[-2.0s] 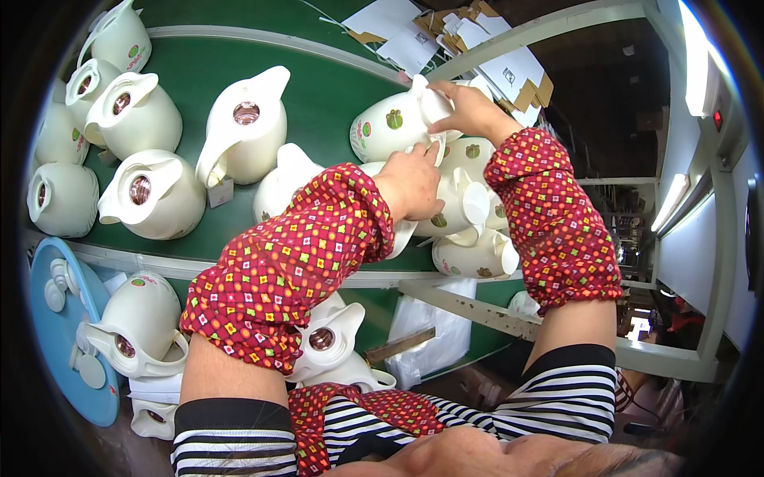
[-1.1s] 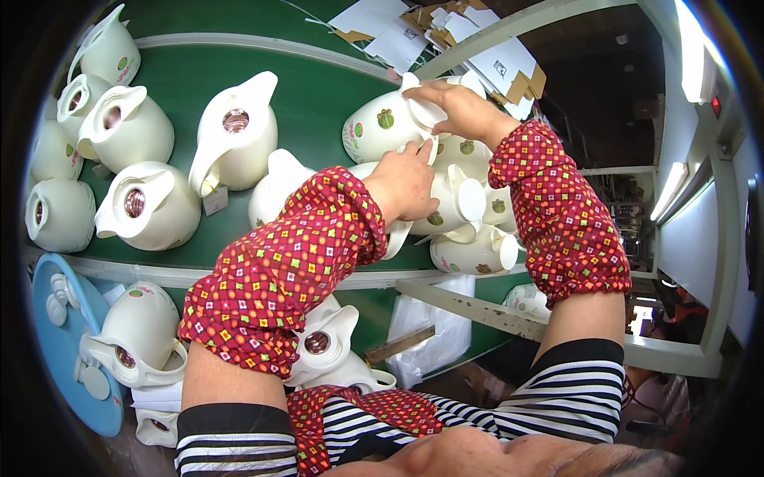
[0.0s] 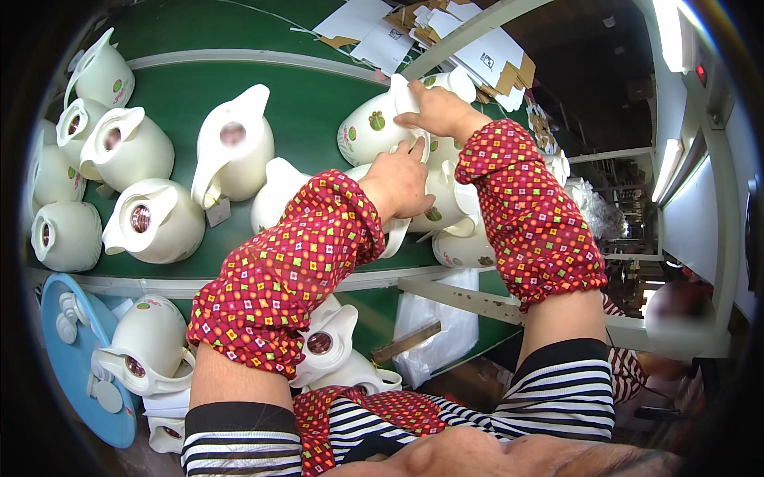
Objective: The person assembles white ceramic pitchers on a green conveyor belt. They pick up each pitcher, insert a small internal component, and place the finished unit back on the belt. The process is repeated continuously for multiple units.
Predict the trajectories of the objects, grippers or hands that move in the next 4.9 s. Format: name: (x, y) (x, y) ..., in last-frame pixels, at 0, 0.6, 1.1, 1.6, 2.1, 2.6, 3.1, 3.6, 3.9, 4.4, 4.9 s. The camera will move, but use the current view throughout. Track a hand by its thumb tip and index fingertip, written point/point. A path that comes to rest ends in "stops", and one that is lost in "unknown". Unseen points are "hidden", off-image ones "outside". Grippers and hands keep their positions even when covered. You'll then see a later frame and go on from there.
white screw lid: hidden hidden hidden hidden hidden hidden (118, 371) (118, 371) (115, 369) (141, 374) (98, 339)
white screw lid: hidden hidden hidden hidden hidden hidden (105, 340) (105, 340) (103, 336) (109, 319) (127, 282)
white screw lid: hidden hidden hidden hidden hidden hidden (97, 373) (97, 373) (106, 353) (107, 356) (99, 357)
white screw lid: hidden hidden hidden hidden hidden hidden (107, 404) (112, 394) (115, 388) (119, 392) (108, 390)
left hand: (426, 198)/(412, 171) (394, 167)/(395, 136) (371, 249)/(376, 204) (370, 253)/(377, 202) (369, 254)/(377, 202) (371, 252)/(380, 200) (381, 248)/(379, 198) (98, 379)/(82, 365) (123, 367)/(97, 346) (116, 367)/(100, 351) (104, 361)/(79, 339)
right hand: (397, 118)/(416, 89) (415, 104)/(436, 125) (414, 214)/(402, 166) (418, 210)/(409, 162) (401, 207)/(409, 157) (397, 205)/(413, 162) (389, 166)/(435, 162) (156, 322)/(141, 267) (129, 376)/(105, 347) (149, 376)/(140, 344) (94, 350)/(117, 247)

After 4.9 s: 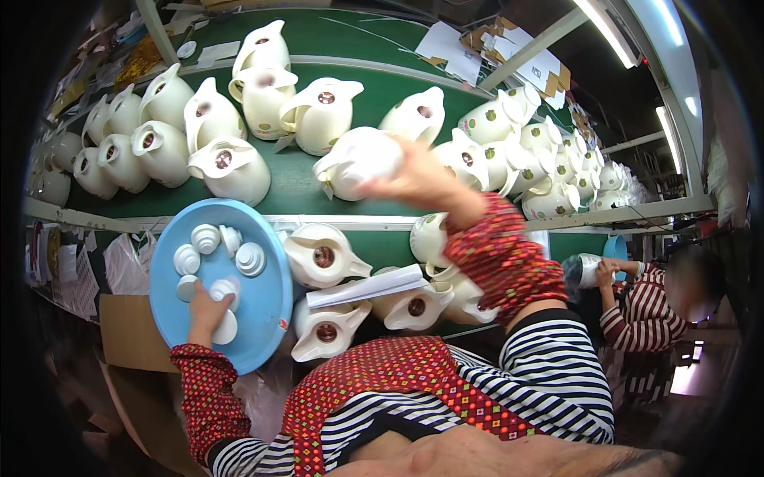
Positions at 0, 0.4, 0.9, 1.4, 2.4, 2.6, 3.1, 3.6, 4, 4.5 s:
white screw lid: (380, 176) (472, 149) (476, 151) (476, 151) (473, 156) stops
white screw lid: (388, 161) (420, 124) (446, 96) (432, 107) stops
white screw lid: (223, 292) (305, 178) (372, 140) (381, 141) stops
white screw lid: (222, 327) (289, 229) (329, 202) (326, 88) (342, 92) stops
left hand: (229, 296)/(197, 277) (301, 185)/(283, 165) (351, 177)/(338, 157) (329, 58)/(311, 72) (465, 186)/(448, 142) stops
right hand: (359, 191)/(371, 147) (464, 162)/(483, 147) (442, 97)/(448, 94) (446, 106)/(449, 92) (480, 173)/(472, 140) (468, 163)/(481, 134) (494, 163)/(468, 162) (482, 174)/(464, 145) (483, 176)/(475, 138) (477, 171)/(474, 144)

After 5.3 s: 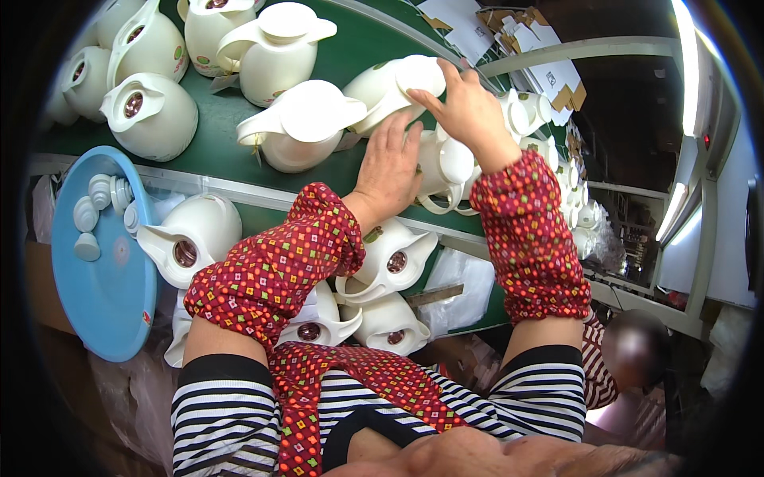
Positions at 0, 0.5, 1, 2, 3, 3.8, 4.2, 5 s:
white screw lid: (421, 79) (421, 82) (420, 79) (420, 80) (459, 111) stops
white screw lid: (314, 111) (314, 111) (314, 111) (314, 111) (296, 121) (297, 127) (290, 124) (334, 157)
white screw lid: (286, 20) (286, 20) (286, 20) (286, 20) (286, 20) (286, 20) (286, 20) (328, 18)
left hand: (416, 173)/(416, 121) (392, 135)/(381, 88) (385, 135)/(381, 90) (382, 145)/(377, 86) (320, 153)/(302, 94) (315, 153)/(301, 92) (318, 153)/(300, 97) (321, 76)/(280, 30)
right hand: (409, 96)/(449, 65) (433, 98)/(403, 64) (410, 84)/(427, 54) (402, 57)/(434, 79) (337, 134)/(334, 82) (344, 139)/(313, 95) (308, 127)/(350, 95) (330, 39)/outside

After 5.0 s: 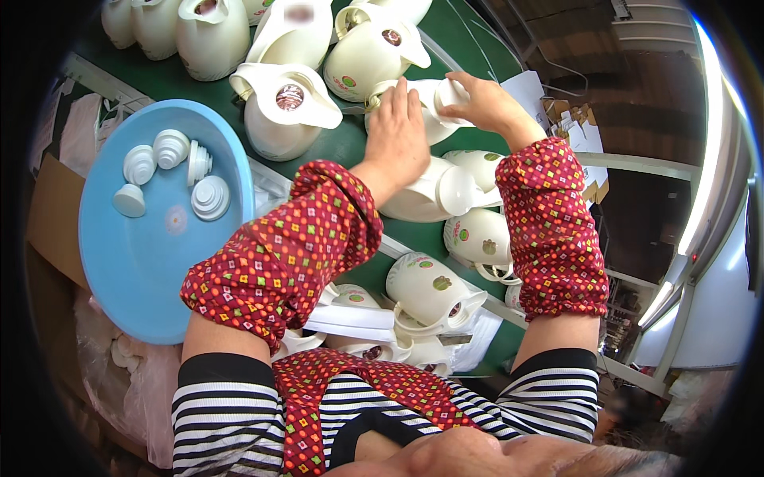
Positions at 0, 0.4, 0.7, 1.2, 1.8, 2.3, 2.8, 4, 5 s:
white screw lid: (527, 189) (527, 189) (527, 189) (527, 189) (527, 189) (527, 189) (527, 189) (472, 144) (468, 151)
white screw lid: (457, 190) (457, 190) (457, 190) (457, 190) (468, 205) (504, 198) (509, 210) (500, 222) (500, 222)
white screw lid: (452, 98) (454, 108) (455, 105) (450, 104) (410, 178) stops
white pitcher with leaf print: (420, 191) (420, 191) (420, 191) (420, 191) (444, 205) (478, 214) (483, 219) (466, 224) (466, 224)
white pitcher with leaf print: (475, 174) (475, 174) (475, 174) (475, 174) (475, 174) (475, 174) (475, 174) (442, 157) (421, 151)
white screw lid: (210, 198) (210, 198) (210, 198) (210, 198) hidden hidden hidden hidden (247, 200)
white screw lid: (140, 165) (140, 165) (140, 165) (140, 165) (140, 165) (140, 165) (140, 165) (140, 165) (175, 169)
white screw lid: (129, 200) (129, 200) (129, 200) (129, 200) (129, 200) (129, 200) (129, 200) (129, 200) (168, 200)
left hand: (427, 138)/(413, 91) (424, 134)/(423, 77) (421, 137)/(418, 77) (419, 138)/(417, 79) (389, 125)/(380, 72) (332, 189)/(332, 140) (297, 236)/(297, 196) (276, 160)/(270, 124) (193, 194)/(185, 161)
right hand: (443, 113)/(451, 77) (464, 126)/(445, 91) (451, 125)/(455, 77) (442, 117)/(466, 86) (433, 192)/(464, 171) (476, 214)/(480, 221) (475, 223)/(471, 223) (433, 159)/(430, 170) (234, 209)/(236, 192)

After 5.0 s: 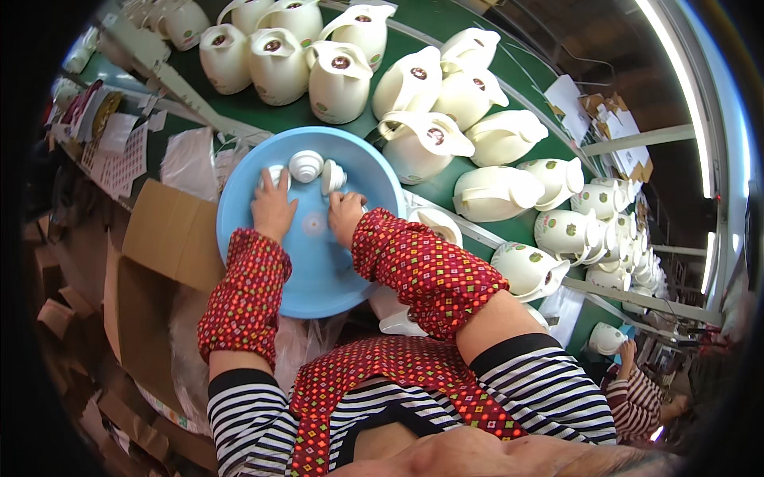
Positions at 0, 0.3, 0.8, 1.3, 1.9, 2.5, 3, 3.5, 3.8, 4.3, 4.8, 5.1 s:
white screw lid: (355, 209) (316, 233) (433, 130) (435, 136) (436, 142) (440, 143) (439, 143) (447, 154) stops
white screw lid: (276, 179) (273, 191) (289, 179) (405, 170) (407, 174) (411, 179) (413, 181) (439, 164) (488, 97) stops
white screw lid: (270, 210) (280, 232) (285, 231) (368, 209) (372, 204) (379, 210) (378, 211) (394, 199) (422, 145) (431, 135) (412, 142) (407, 128)
left hand: (292, 202)/(281, 170) (285, 205)/(275, 182) (302, 192)/(279, 175) (398, 191)/(396, 165) (394, 190)/(400, 166) (395, 194)/(402, 173) (399, 197)/(403, 176) (436, 186)/(445, 148) (462, 138)/(455, 101) (462, 106)/(446, 106) (433, 93)/(424, 103) (411, 77)/(416, 91)
right hand: (337, 217)/(337, 200) (335, 249)/(318, 218) (426, 148)/(437, 118) (449, 158)/(425, 117) (443, 166)/(428, 112) (441, 161)/(439, 127) (440, 162)/(445, 127) (436, 155)/(428, 157) (486, 101)/(483, 90) (493, 111)/(476, 75) (481, 99)/(489, 72) (475, 101)/(490, 81)

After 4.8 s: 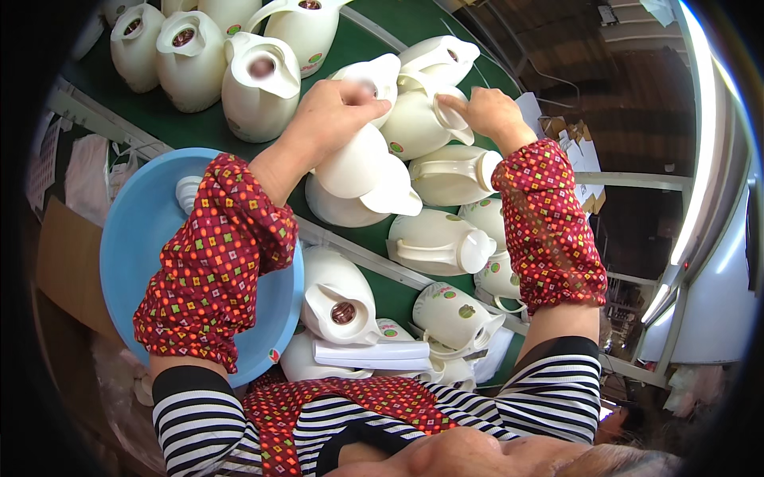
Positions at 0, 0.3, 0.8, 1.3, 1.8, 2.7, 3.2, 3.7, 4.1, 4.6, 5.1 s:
white screw lid: (452, 112) (450, 108) hidden hidden hidden hidden hidden hidden (469, 118) stops
white screw lid: (351, 160) (347, 143) (355, 109) (380, 81) (390, 88) (392, 86) (393, 91) (381, 88) (399, 90) stops
white screw lid: (190, 192) (190, 192) (190, 192) (190, 192) (190, 192) (190, 192) (190, 192) (190, 192) (177, 197) (179, 127) (323, 56)
white screw lid: (246, 186) (246, 186) (246, 186) (246, 186) (246, 186) (246, 186) (246, 186) (246, 186) (225, 197) (226, 213) (493, 60)
left hand: (385, 105)/(373, 114) (360, 82)/(365, 100) (318, 56)/(344, 75) (324, 57)/(339, 71) (360, 136)/(345, 134) (365, 138)/(349, 137) (366, 140)/(350, 142) (329, 143)/(324, 139) (204, 201)/(204, 183) (217, 135)/(203, 104) (289, 88)/(315, 52)
right hand: (444, 114)/(461, 83) (437, 115)/(459, 93) (396, 115)/(388, 53) (371, 108)/(393, 49) (404, 107)/(366, 68) (381, 99)/(393, 56) (388, 113)/(380, 69) (343, 78)/(394, 73) (232, 215)/(230, 201) (229, 231)/(236, 184) (483, 74)/(490, 38)

